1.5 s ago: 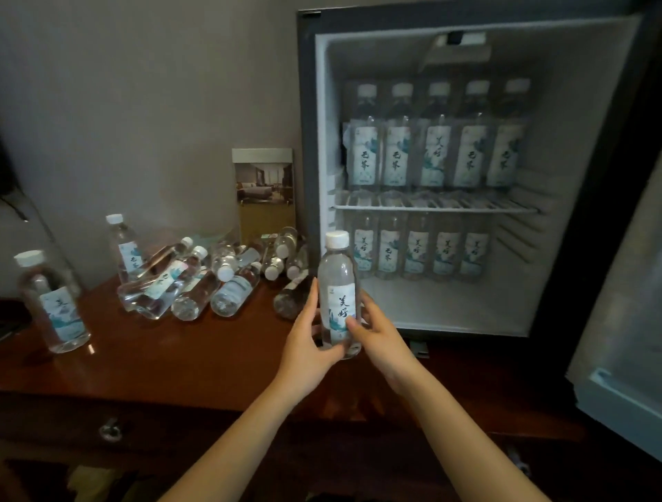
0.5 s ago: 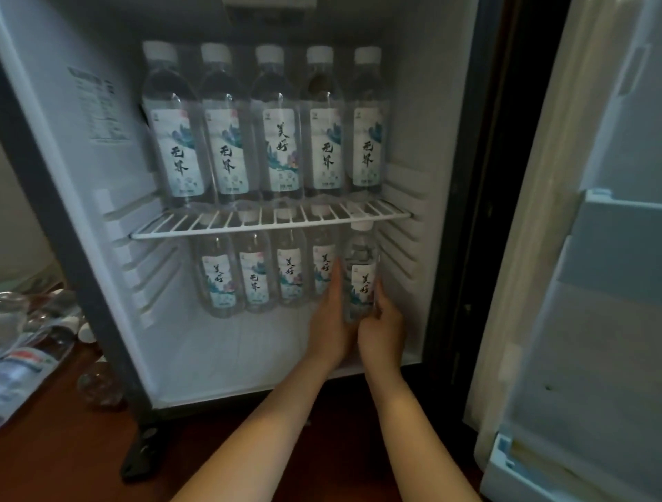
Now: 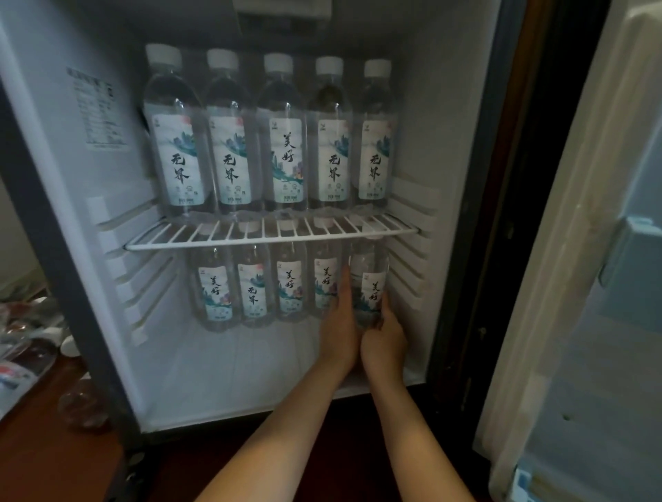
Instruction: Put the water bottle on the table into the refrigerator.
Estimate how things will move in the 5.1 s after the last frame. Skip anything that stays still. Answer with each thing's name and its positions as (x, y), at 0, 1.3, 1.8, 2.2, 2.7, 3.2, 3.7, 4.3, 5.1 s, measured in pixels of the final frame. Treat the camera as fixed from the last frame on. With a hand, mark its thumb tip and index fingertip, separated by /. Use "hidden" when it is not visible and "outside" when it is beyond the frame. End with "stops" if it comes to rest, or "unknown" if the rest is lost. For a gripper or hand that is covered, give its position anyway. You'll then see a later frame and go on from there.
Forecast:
clear water bottle with white cap: (85, 402) (105, 358) (79, 390) (5, 430) outside (37, 428) (264, 345) (327, 289) (333, 290)
left hand: (378, 304)/(345, 262) (49, 391)/(79, 381) (63, 397)/(60, 406) outside outside (15, 479)/outside (261, 374)/(245, 335) (319, 310)/(308, 282) (301, 329)/(299, 306)
right hand: (368, 319)/(377, 285) (66, 376)/(115, 353) (67, 398)/(120, 364) outside/(83, 385) outside/(3, 419) (58, 470)/(53, 407) (267, 379)/(264, 343) (331, 314)/(336, 288) (330, 324)/(320, 330)

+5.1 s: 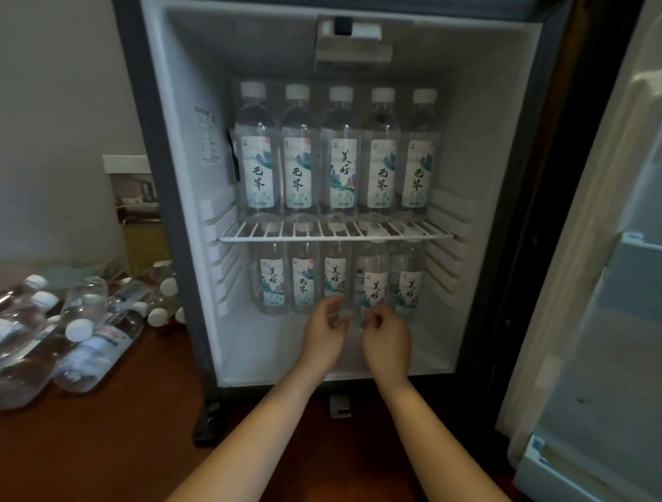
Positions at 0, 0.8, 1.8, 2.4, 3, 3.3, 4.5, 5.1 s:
clear water bottle with white cap: (99, 350) (96, 349) (109, 365) (136, 381) (138, 376) (110, 393) (335, 300) (335, 281)
left hand: (345, 317)/(344, 297) (71, 381)/(67, 365) (107, 406)/(64, 370) (117, 418)/(112, 376) (124, 443)/(111, 381) (114, 439)/(111, 391) (334, 318)/(329, 284) (331, 299)/(325, 276)
right hand: (371, 314)/(361, 319) (134, 383)/(127, 379) (59, 368)/(128, 347) (124, 378)/(141, 357) (125, 407)/(162, 358) (112, 449)/(117, 378) (329, 318)/(340, 284) (345, 304)/(343, 287)

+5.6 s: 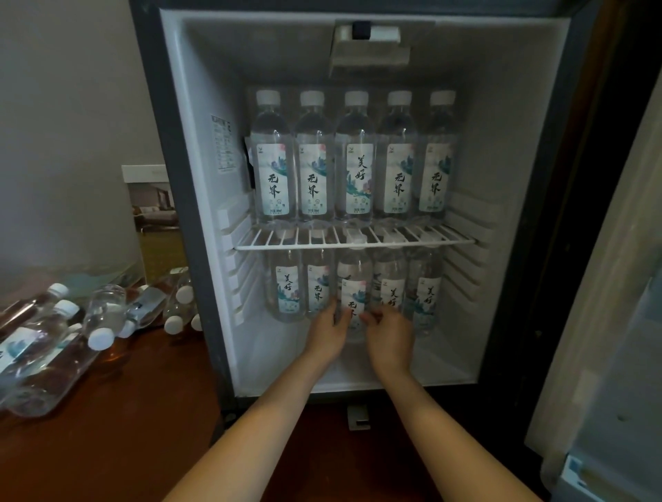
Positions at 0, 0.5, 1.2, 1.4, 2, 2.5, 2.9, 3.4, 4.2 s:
clear water bottle with white cap: (104, 315) (104, 315) (104, 315) (104, 315) (111, 313) (114, 339) (129, 394) (262, 379) (317, 299)
left hand: (347, 307)/(349, 294) (270, 361)/(284, 358) (71, 375)/(79, 360) (91, 363)/(65, 331) (110, 366)/(78, 326) (105, 368)/(83, 321) (144, 437)/(146, 373) (272, 421)/(270, 370) (336, 318)/(320, 294)
right hand: (366, 313)/(365, 311) (303, 345)/(295, 361) (119, 366)/(126, 352) (101, 344)/(123, 327) (103, 324)/(107, 327) (116, 317)/(110, 341) (133, 330)/(143, 353) (282, 292)/(289, 320) (327, 305)/(331, 296)

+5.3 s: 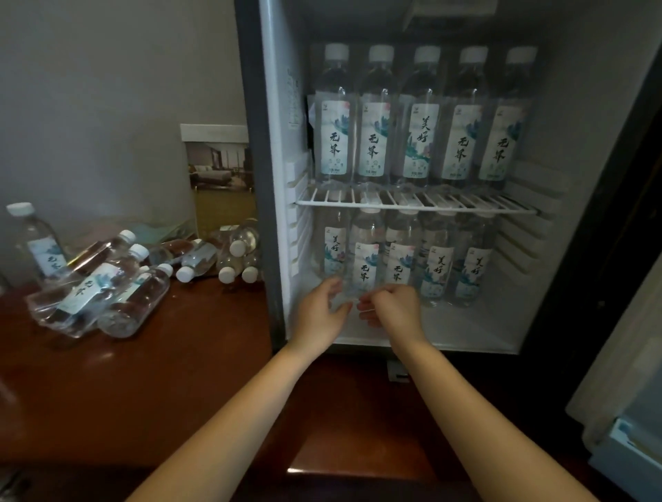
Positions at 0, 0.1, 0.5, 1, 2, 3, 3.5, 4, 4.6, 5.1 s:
clear water bottle with white cap: (136, 302) (136, 302) (136, 302) (137, 296) (181, 319) (256, 318) (351, 278) (336, 257) (333, 249) (333, 252)
left hand: (351, 301)/(341, 275) (325, 307)/(330, 297) (173, 322)/(181, 321) (138, 303)/(116, 298) (176, 380)/(152, 338) (278, 399)/(231, 306) (358, 335)/(326, 262) (350, 293)/(312, 245) (339, 275)/(317, 255) (335, 299)/(313, 258)
right hand: (371, 300)/(359, 300) (347, 307)/(335, 311) (222, 337)/(203, 344) (165, 308)/(157, 311) (158, 351)/(206, 293) (254, 368)/(260, 313) (345, 309)/(355, 270) (336, 285)/(344, 261) (351, 287)/(335, 281) (359, 296)/(352, 277)

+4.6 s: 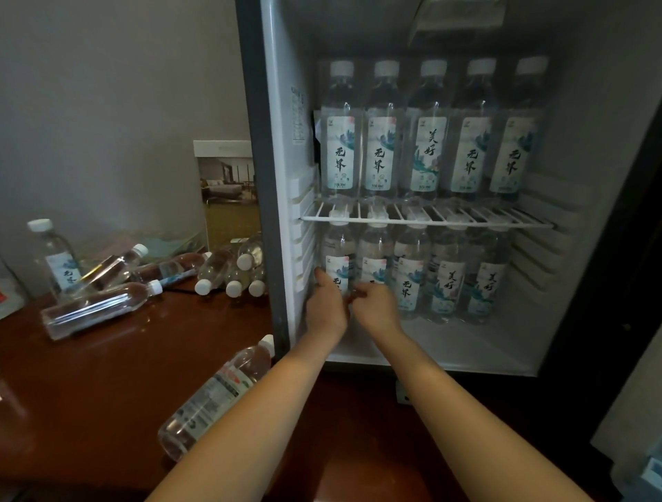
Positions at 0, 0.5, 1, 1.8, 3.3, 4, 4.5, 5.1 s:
clear water bottle with white cap: (215, 398) (215, 398) (227, 384) (230, 378) (356, 393) hidden hidden hidden
left hand: (344, 290)/(323, 270) (341, 316)/(319, 273) (243, 365)/(251, 351) (229, 398)/(207, 358) (362, 489)/(332, 393) unknown
right hand: (356, 303)/(340, 297) (364, 313)/(358, 293) (322, 371)/(304, 364) (229, 395)/(224, 390) (328, 411)/(361, 354) unknown

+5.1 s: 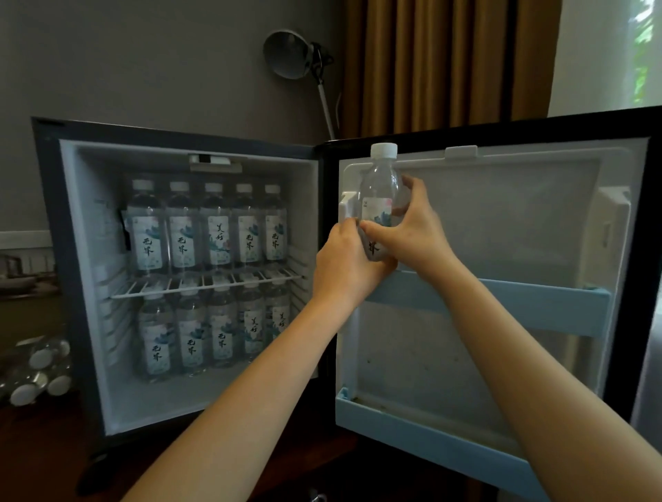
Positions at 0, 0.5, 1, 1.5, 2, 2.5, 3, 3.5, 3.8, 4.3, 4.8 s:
clear water bottle with white cap: (380, 205) (379, 216) (375, 220) (369, 221) stops
clear water bottle with white cap: outside outside outside outside outside outside outside outside outside (153, 442) (332, 283)
left hand: (396, 252)/(366, 227) (397, 251)/(355, 213) (397, 251)/(349, 203) (175, 306)/(143, 276) outside outside outside outside outside outside/(171, 465) (370, 351)/(343, 300)
right hand: (360, 219)/(396, 172) (371, 210)/(401, 173) (464, 191)/(464, 201) (245, 285)/(253, 299) outside outside outside outside outside outside/(142, 458) (317, 320)/(332, 281)

